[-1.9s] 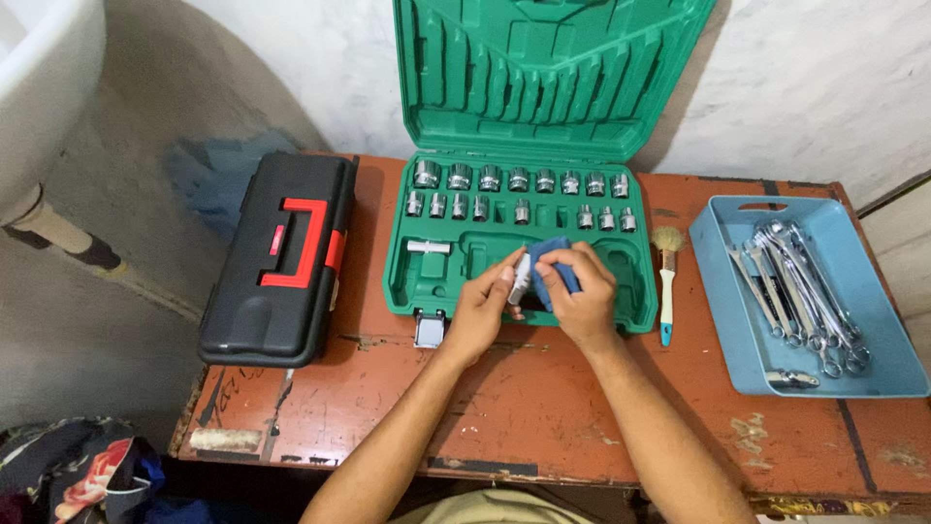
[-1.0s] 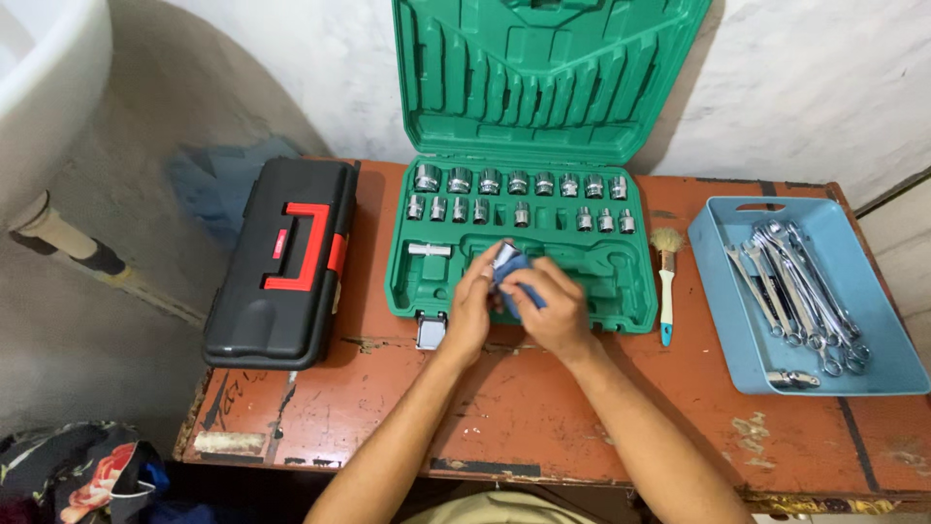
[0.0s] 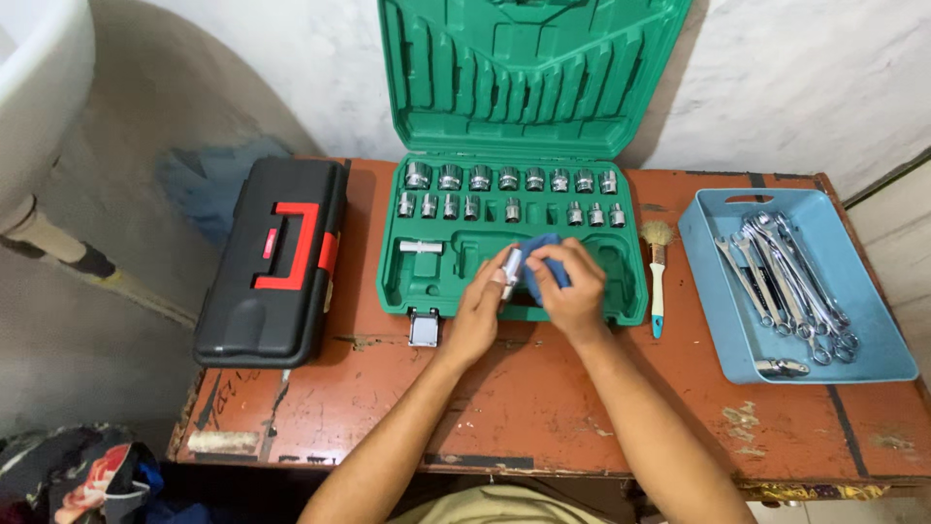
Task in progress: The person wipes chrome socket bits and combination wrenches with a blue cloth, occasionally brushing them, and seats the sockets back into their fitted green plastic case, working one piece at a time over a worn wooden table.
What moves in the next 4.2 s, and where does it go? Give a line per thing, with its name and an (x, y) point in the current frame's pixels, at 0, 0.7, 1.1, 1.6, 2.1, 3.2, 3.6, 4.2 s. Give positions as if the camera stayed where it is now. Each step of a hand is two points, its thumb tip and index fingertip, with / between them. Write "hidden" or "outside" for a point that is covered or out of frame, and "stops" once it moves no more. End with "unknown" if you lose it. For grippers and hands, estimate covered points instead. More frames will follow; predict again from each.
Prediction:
chrome deep socket: (511, 272) (494, 258) (502, 255) (498, 250) (498, 250) (517, 269) (521, 266) (505, 262)
blue cloth: (543, 262) (510, 281) (526, 270) (519, 275) (517, 272) (549, 259) (550, 256) (528, 270)
left hand: (497, 274)/(514, 250) (485, 266)/(494, 239) (496, 274)/(492, 234) (493, 271)/(486, 230) (491, 269)/(492, 232) (507, 280)/(513, 252) (515, 276)/(515, 244) (493, 269)/(504, 244)
right hand: (529, 258)/(539, 253) (499, 283)/(506, 276) (511, 275)/(518, 267) (507, 279)/(515, 270) (506, 275)/(515, 268) (532, 255)/(540, 250) (533, 252)/(541, 248) (514, 271)/(523, 264)

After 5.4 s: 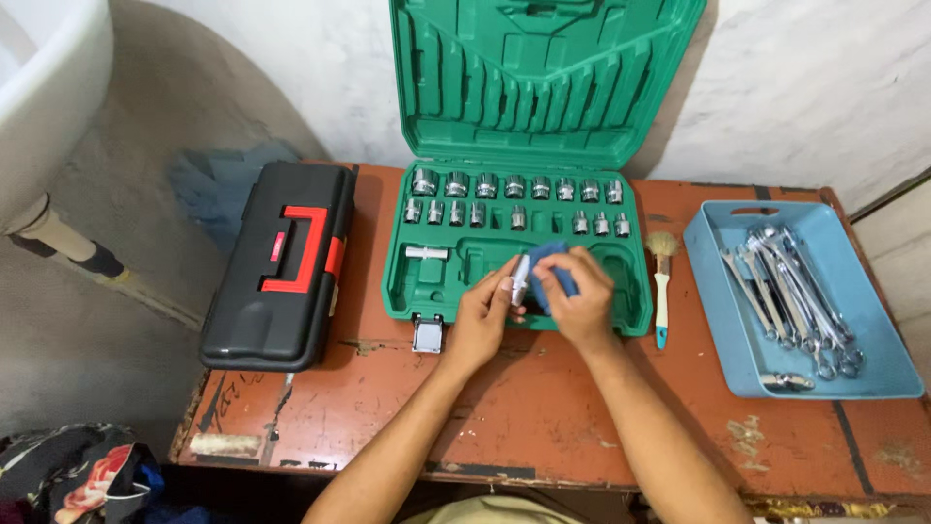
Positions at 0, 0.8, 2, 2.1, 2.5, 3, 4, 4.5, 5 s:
chrome deep socket: (519, 279) (518, 277) (510, 281) (519, 284) (518, 285) (521, 282) (497, 266) (406, 269) (411, 287)
blue cloth: (550, 271) (548, 270) (536, 284) (549, 270) (545, 277) (551, 274) (590, 255) (502, 274) (496, 271)
left hand: (509, 283)/(520, 260) (503, 281)/(515, 262) (500, 275)/(515, 261) (508, 284)/(521, 268) (506, 284)/(518, 263) (509, 285)/(518, 264) (486, 266)/(508, 254) (413, 287)/(417, 255) (398, 295)/(417, 277)
right hand: (538, 268)/(545, 264) (536, 266)/(545, 263) (520, 280)/(528, 277) (536, 267)/(546, 263) (530, 275)/(538, 271) (537, 272)/(545, 267) (585, 247)/(590, 246) (498, 273)/(499, 268) (489, 271)/(493, 265)

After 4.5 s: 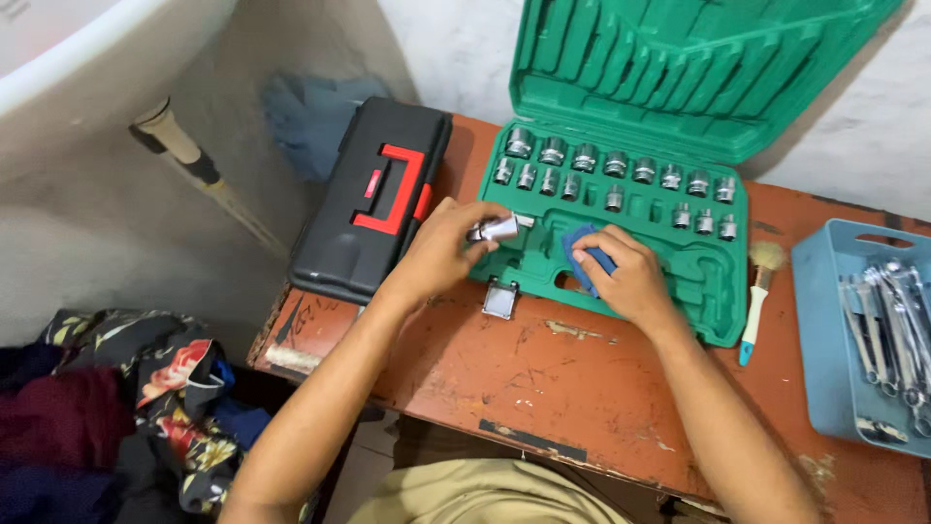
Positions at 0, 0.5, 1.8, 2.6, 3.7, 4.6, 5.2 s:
chrome deep socket: (495, 230) (486, 249) (502, 258) (521, 269) (498, 267) stops
blue cloth: (585, 255) (579, 251) (575, 254) (646, 263) (658, 262) stops
chrome universal joint socket: (882, 431) (882, 431) (882, 431) (882, 431) (853, 434) (863, 396) (806, 297)
left hand: (491, 250)/(503, 218) (470, 255)/(492, 240) (478, 250)/(484, 248) (539, 273)/(537, 267) (852, 362)/(862, 358) (845, 355)/(869, 351) (776, 315)/(794, 289)
right hand: (579, 253)/(582, 248) (571, 249)/(576, 243) (568, 255)/(572, 250) (651, 258)/(658, 242) (846, 436)/(841, 405) (860, 416)/(863, 392) (806, 310)/(815, 288)

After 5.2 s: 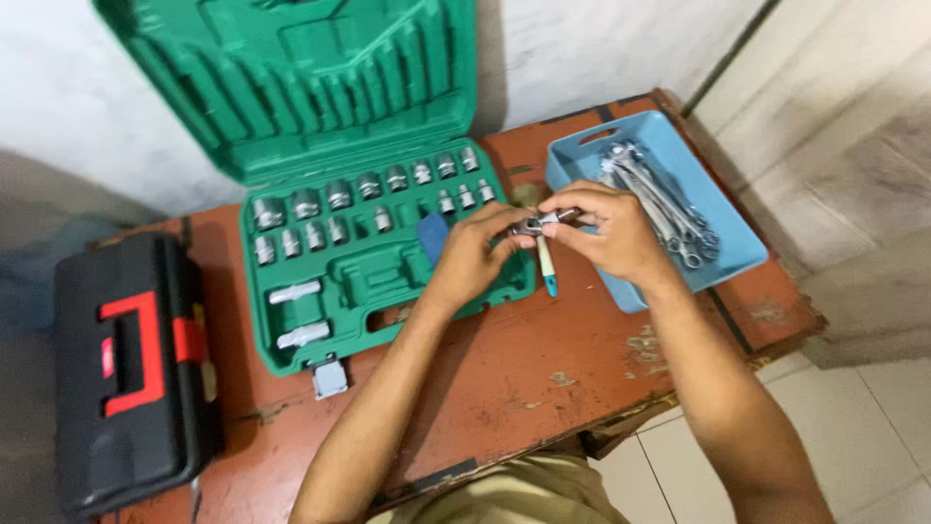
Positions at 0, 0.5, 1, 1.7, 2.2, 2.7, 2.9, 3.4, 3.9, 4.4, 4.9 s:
chrome universal joint socket: (541, 221) (469, 228) (441, 218) (385, 239) (381, 254) (387, 260) (384, 257) (396, 265) (388, 266) stops
paintbrush with white and teal handle: (543, 250) (543, 250) (540, 228) (478, 224) (451, 269) (447, 270) (463, 266) (458, 272) (472, 255) (452, 279) (464, 262)
left hand: (533, 245)/(534, 216) (458, 247)/(452, 224) (451, 234)/(440, 204) (379, 249)/(379, 220) (381, 265)/(373, 244) (389, 271)/(376, 245) (385, 270)/(375, 242) (396, 275)/(386, 252) (396, 273)/(373, 252) (384, 275)/(376, 249) (385, 278)/(376, 253)
right hand: (548, 231)/(543, 209) (476, 235)/(468, 214) (541, 232)/(537, 202) (456, 209)/(455, 205) (430, 267)/(427, 236) (429, 264)/(422, 246) (438, 256)/(425, 242) (434, 261)/(426, 248) (443, 249)/(437, 229) (429, 269)/(421, 250) (436, 258)/(430, 242)

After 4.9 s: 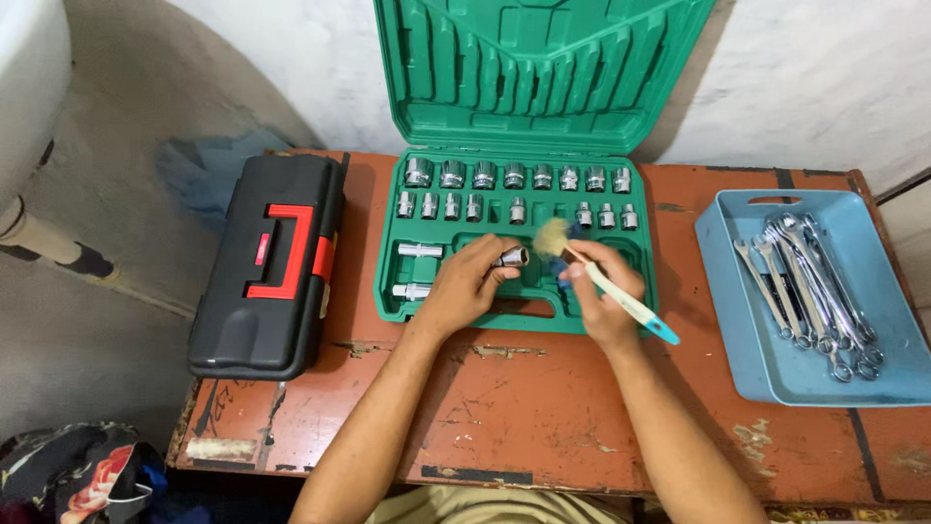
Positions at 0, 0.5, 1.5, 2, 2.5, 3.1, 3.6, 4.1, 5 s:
paintbrush with white and teal handle: (602, 282) (593, 295) (610, 290) (585, 298) (602, 290) (606, 286) (589, 302) (598, 283) (609, 284)
left hand: (517, 270)/(518, 244) (520, 266)/(515, 237) (520, 272)/(515, 239) (516, 268)/(511, 243) (504, 251)/(506, 235) (514, 258)/(515, 240) (518, 272)/(513, 247) (530, 281)/(535, 260) (517, 268)/(512, 243)

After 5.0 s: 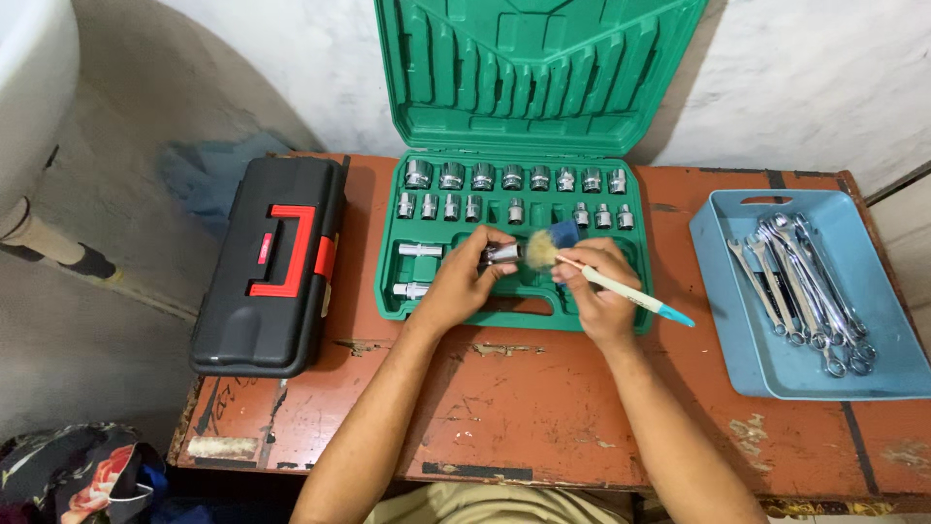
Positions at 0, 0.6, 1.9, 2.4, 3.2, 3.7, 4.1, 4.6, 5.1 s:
chrome universal joint socket: (502, 253) (507, 254) (519, 259) (526, 271) (530, 274) (525, 273) (517, 268) (525, 272) (541, 278)
paintbrush with white and teal handle: (602, 281) (592, 287) (619, 284) (615, 276) (623, 275) (619, 287) (624, 289) (616, 285) (631, 276)
left hand: (513, 267)/(507, 242) (509, 264)/(516, 240) (527, 270)/(532, 248) (531, 280)/(533, 259) (530, 276)/(531, 266) (524, 267)/(529, 266) (532, 281)/(524, 253) (529, 284)/(534, 258) (542, 286)/(548, 266)
right hand: (562, 266)/(560, 256) (554, 271)/(553, 261) (581, 263)/(577, 257) (577, 263)/(576, 257) (585, 256)/(583, 252) (575, 269)/(570, 269) (581, 268)/(578, 268) (579, 264)/(578, 260) (592, 255)/(590, 249)

